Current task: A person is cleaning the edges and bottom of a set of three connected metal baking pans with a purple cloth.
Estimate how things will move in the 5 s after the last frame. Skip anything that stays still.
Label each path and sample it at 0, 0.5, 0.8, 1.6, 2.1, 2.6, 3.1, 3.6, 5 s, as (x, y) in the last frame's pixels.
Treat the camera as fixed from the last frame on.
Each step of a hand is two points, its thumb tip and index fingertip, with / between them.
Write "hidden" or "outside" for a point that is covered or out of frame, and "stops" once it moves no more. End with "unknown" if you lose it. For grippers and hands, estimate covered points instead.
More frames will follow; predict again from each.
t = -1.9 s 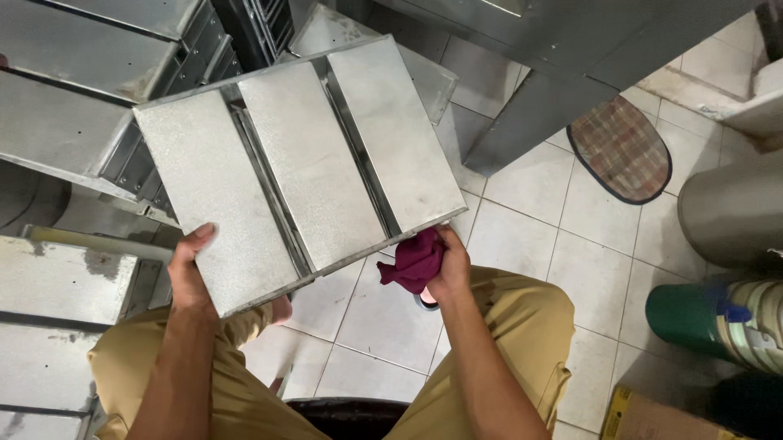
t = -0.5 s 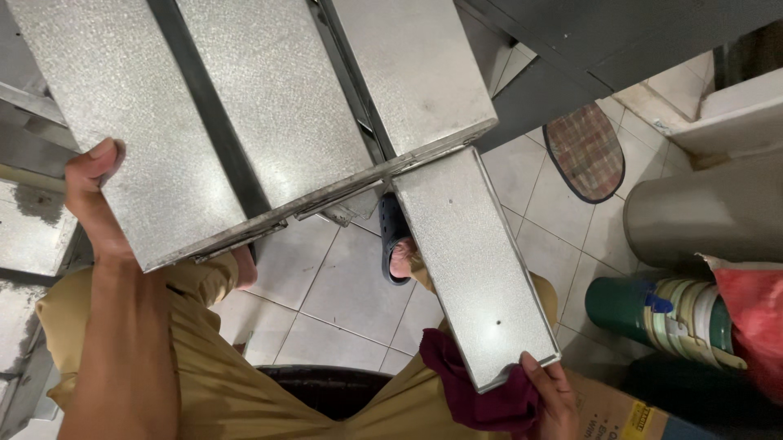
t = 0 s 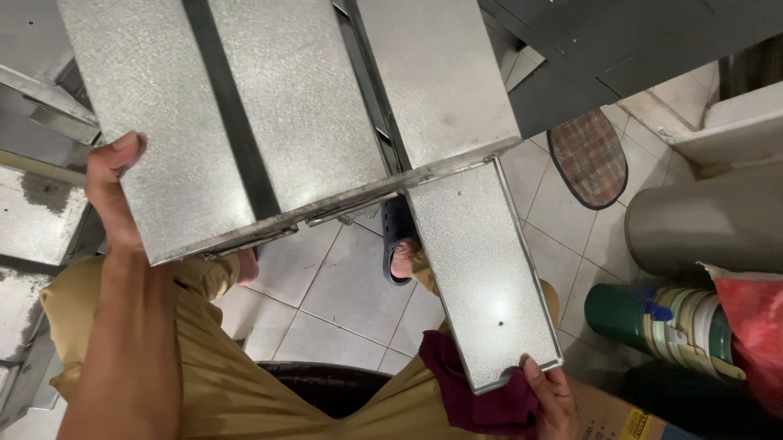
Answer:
set of three connected metal baking pans: (291, 92) (327, 109) (346, 119) (331, 114) (322, 100) (293, 88) (299, 91) (272, 80) (317, 103)
purple cloth: (475, 394) (451, 352) (426, 293) (454, 358) (446, 288) (454, 313) (476, 358) (491, 331) (418, 229)
sliding metal pan lid: (482, 273) (470, 254) (466, 239) (476, 262) (474, 224) (467, 219) (492, 249) (494, 213) hidden
left hand: (133, 152)/(113, 165) (173, 175)/(167, 164) (195, 184)/(183, 165) (161, 167)/(153, 163) (157, 158)/(155, 158) (129, 138)/(130, 150) (125, 143)/(107, 174) (114, 147)/(97, 168) (154, 178)/(145, 177)
right hand: (531, 365)/(526, 355) (497, 314)/(495, 307) (519, 253)/(479, 270) (535, 320)/(507, 332) (531, 249)/(516, 259) (538, 270)/(524, 259) (576, 326)/(559, 310) (588, 286)/(558, 262) (519, 167)/(492, 150)

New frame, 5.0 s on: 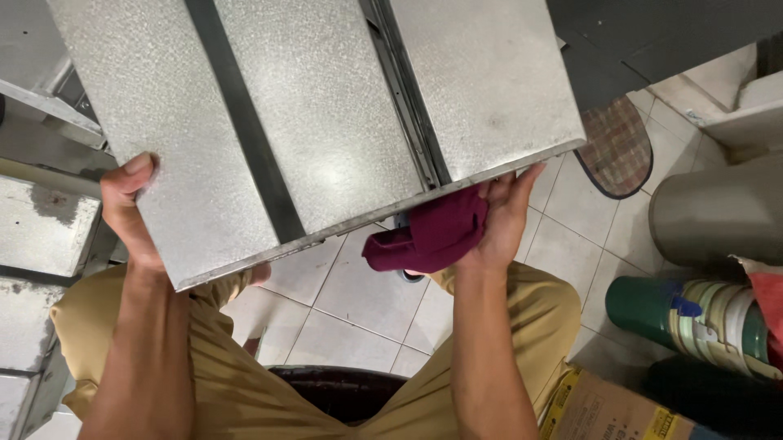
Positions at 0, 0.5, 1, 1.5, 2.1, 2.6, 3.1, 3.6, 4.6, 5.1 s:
set of three connected metal baking pans: (321, 104) (333, 101) (327, 94) (319, 111) (313, 110) (325, 106) (321, 98) (335, 118) (372, 96) (357, 168)
purple cloth: (431, 235) (426, 235) (500, 244) (447, 36) outside (237, 76) (247, 207) (475, 172) (483, 109) (488, 78)
sliding metal pan lid: hidden hidden hidden hidden hidden hidden hidden hidden outside (476, 132)
left hand: (159, 186)/(149, 186) (212, 163)/(225, 152) (215, 159)/(220, 168) (207, 154)/(211, 156) (190, 147)/(208, 147) (165, 139)/(197, 137) (198, 141)/(224, 146) (216, 142)/(217, 157) (64, 146)/(73, 113) (174, 164)/(153, 112)
right hand: (540, 168)/(510, 148) (478, 183)/(460, 169) (536, 230)/(550, 200) (428, 54)/(408, 0) (317, 2)/outside (162, 90)/(103, 54) (248, 257)/(195, 246) (495, 119)/(485, 107) (633, 73)/(581, 38) (449, 111)/(436, 94)

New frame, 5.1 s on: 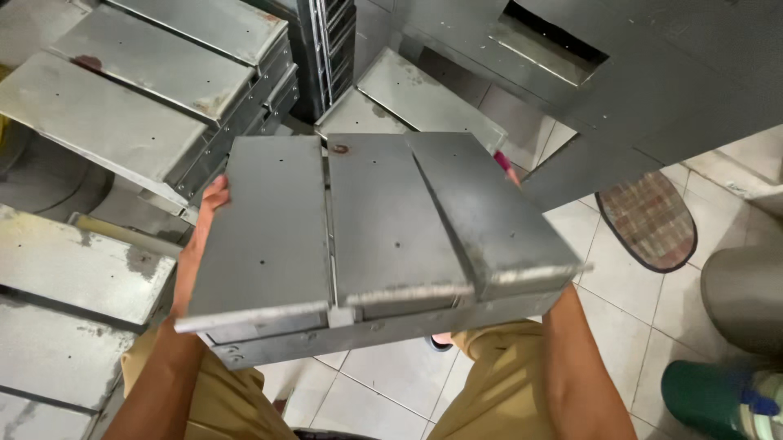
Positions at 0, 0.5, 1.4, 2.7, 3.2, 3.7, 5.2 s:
set of three connected metal baking pans: (385, 238) (385, 230) (380, 235) (363, 204) stops
purple cloth: (502, 160) (502, 167) hidden (538, 309) (422, 294) (430, 301) (431, 295)
sliding metal pan lid: (492, 208) (478, 214) (485, 210) (453, 188) stops
left hand: (237, 237)/(228, 197) (252, 260)/(247, 206) (233, 237)/(236, 190) (408, 229)/(393, 189) (409, 225)/(383, 172) (399, 230)/(388, 180) (402, 225)/(388, 177)
right hand: (468, 188)/(457, 173) (506, 210)/(507, 173) (521, 218)/(505, 173) (573, 310)/(584, 285) (438, 294)/(453, 283) (452, 296)/(465, 281) (479, 285)/(489, 278)

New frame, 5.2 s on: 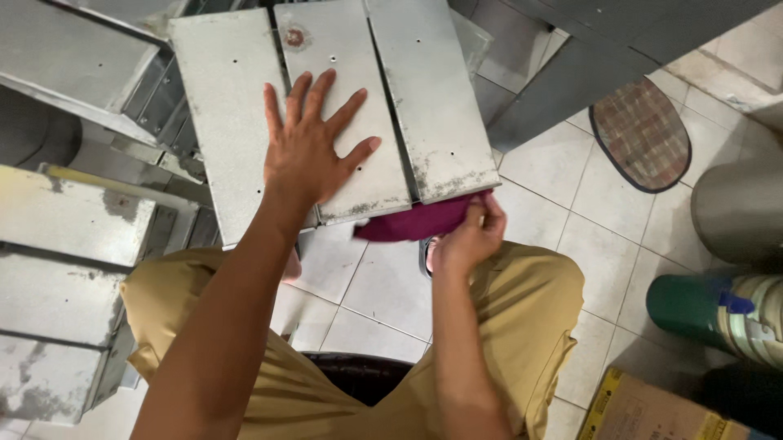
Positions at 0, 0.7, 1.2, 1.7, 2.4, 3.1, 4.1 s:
purple cloth: (418, 220) (398, 233) (414, 228) (413, 227) (456, 208) (414, 223) (378, 236)
right hand: (467, 207)/(477, 198) (432, 209)/(437, 203) (447, 207)/(452, 197) (441, 206)/(444, 201) (476, 198)/(483, 194) (442, 206)/(448, 201) (417, 212)/(422, 206)

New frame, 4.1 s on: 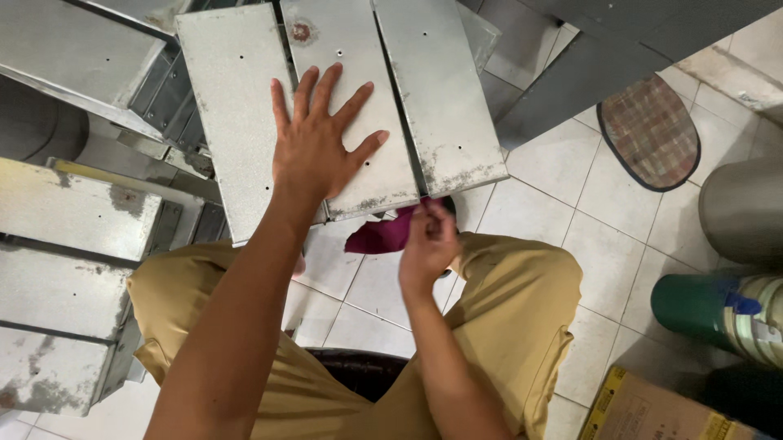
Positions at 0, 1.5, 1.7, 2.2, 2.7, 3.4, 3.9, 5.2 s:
set of three connected metal baking pans: (343, 110) (347, 116) (346, 123) (349, 123) (353, 122) (355, 128) stops
purple cloth: (382, 233) (380, 232) (381, 236) (396, 229) (408, 227) (371, 228) (357, 238) (337, 252)
right hand: (421, 210)/(426, 204) (403, 214)/(406, 211) (414, 211)/(418, 204) (422, 208)/(427, 203) (432, 207)/(445, 201) (381, 221)/(388, 215) (387, 219)/(395, 214) (361, 226)/(367, 221)

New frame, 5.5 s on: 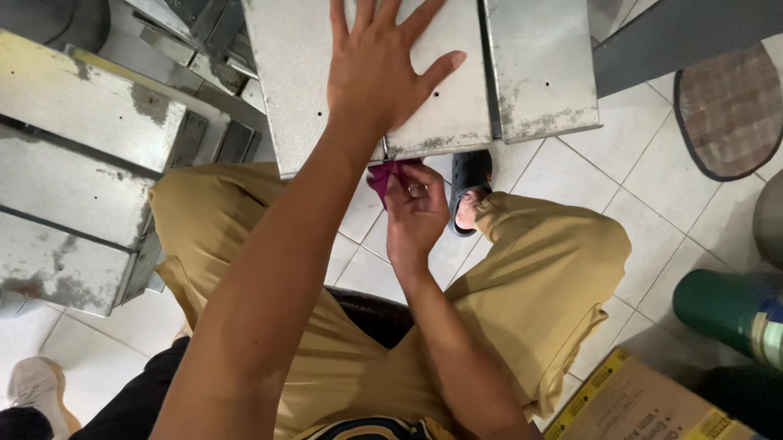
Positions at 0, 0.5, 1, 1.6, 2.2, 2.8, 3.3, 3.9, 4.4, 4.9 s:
set of three connected metal baking pans: (422, 55) (444, 48) stops
purple cloth: (387, 178) (444, 162) (411, 173) (378, 175) (395, 181) (372, 180) (364, 182) (431, 168) (450, 161) (477, 156)
left hand: (465, 50)/outside (468, 22)/outside (453, 67)/(436, 1) (451, 64)/outside (451, 61)/outside (452, 62)/outside (451, 60)/outside (450, 59)/outside (458, 56)/outside (459, 57)/outside
right hand: (397, 178)/(411, 169) (464, 155)/(474, 153) (422, 161)/(434, 158) (394, 170)/(406, 167) (437, 157)/(445, 158) (386, 169)/(394, 166) (384, 167)/(391, 166) (464, 154)/(489, 148) (478, 145)/(499, 140) (505, 137)/(523, 132)

